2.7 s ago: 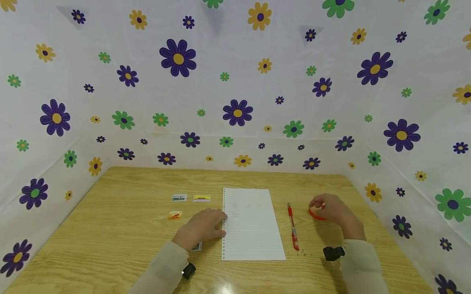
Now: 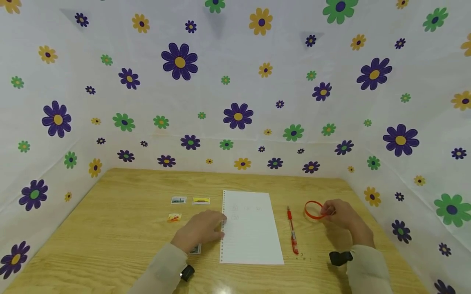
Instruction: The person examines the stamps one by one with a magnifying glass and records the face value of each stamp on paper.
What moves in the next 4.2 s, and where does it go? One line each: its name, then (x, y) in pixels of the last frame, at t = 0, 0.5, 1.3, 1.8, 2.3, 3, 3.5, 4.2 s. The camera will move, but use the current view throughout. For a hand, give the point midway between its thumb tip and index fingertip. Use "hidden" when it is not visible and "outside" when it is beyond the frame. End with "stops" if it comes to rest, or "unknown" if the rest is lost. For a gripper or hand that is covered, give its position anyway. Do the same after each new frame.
red magnifying glass: (315, 210) (309, 206) (280, 201) (259, 195) (237, 191) (212, 193) (200, 195) (192, 197)
left hand: (227, 225) (211, 210) (179, 197) stops
right hand: (323, 214) (317, 210) (289, 205) (267, 197) (247, 194) (223, 194) (212, 196) (203, 197)

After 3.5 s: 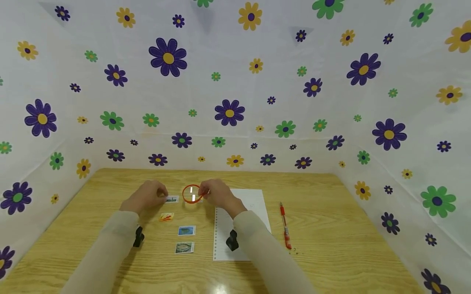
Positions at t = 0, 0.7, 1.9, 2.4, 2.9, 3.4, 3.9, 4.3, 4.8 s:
red magnifying glass: (193, 194) (184, 195) (177, 197) (178, 198) (179, 197) (180, 196) (195, 189) (212, 183) (231, 183)
right hand: (204, 195) (196, 196) (191, 199) (191, 200) (192, 198) (192, 197) (207, 190) (223, 186) (241, 187)

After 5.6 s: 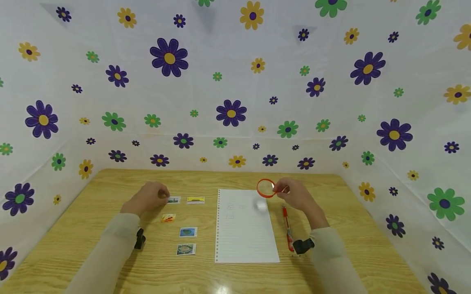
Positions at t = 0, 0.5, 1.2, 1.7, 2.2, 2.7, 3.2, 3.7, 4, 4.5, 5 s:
red magnifying glass: (267, 188) (284, 191) (294, 199) (303, 203) (306, 207) (308, 210) (310, 211) (311, 213) (311, 213) (310, 212) (320, 218)
right hand: (276, 192) (291, 193) (303, 203) (311, 206) (315, 211) (317, 213) (319, 215) (319, 215) (319, 215) (318, 211) (305, 206)

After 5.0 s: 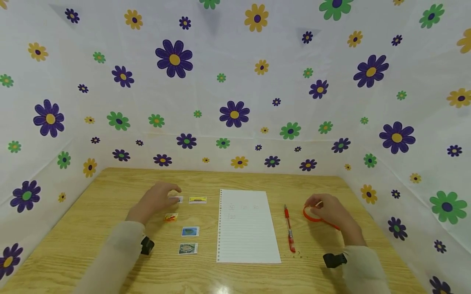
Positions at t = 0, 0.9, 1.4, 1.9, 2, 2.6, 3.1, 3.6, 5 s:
red pen: (290, 229) (290, 229) (290, 229) (289, 230) (290, 230) (290, 233) (284, 229) (284, 203) (267, 201)
left hand: (184, 195) (221, 219) (226, 223) (225, 227) stops
right hand: (307, 207) (288, 213) (286, 216) (288, 218) (288, 218) (289, 220) (286, 219) (282, 211) (255, 209)

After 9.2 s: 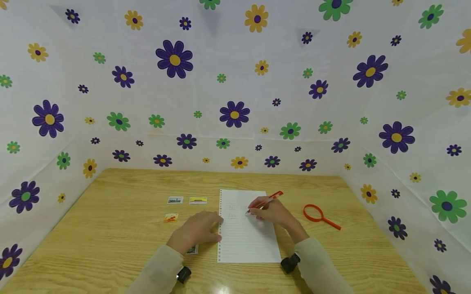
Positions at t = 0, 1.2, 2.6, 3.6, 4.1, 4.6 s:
red pen: (265, 202) (282, 204) (293, 224) (291, 230) (293, 232) (296, 233)
right hand: (251, 208) (272, 206) (289, 211) (289, 215) stops

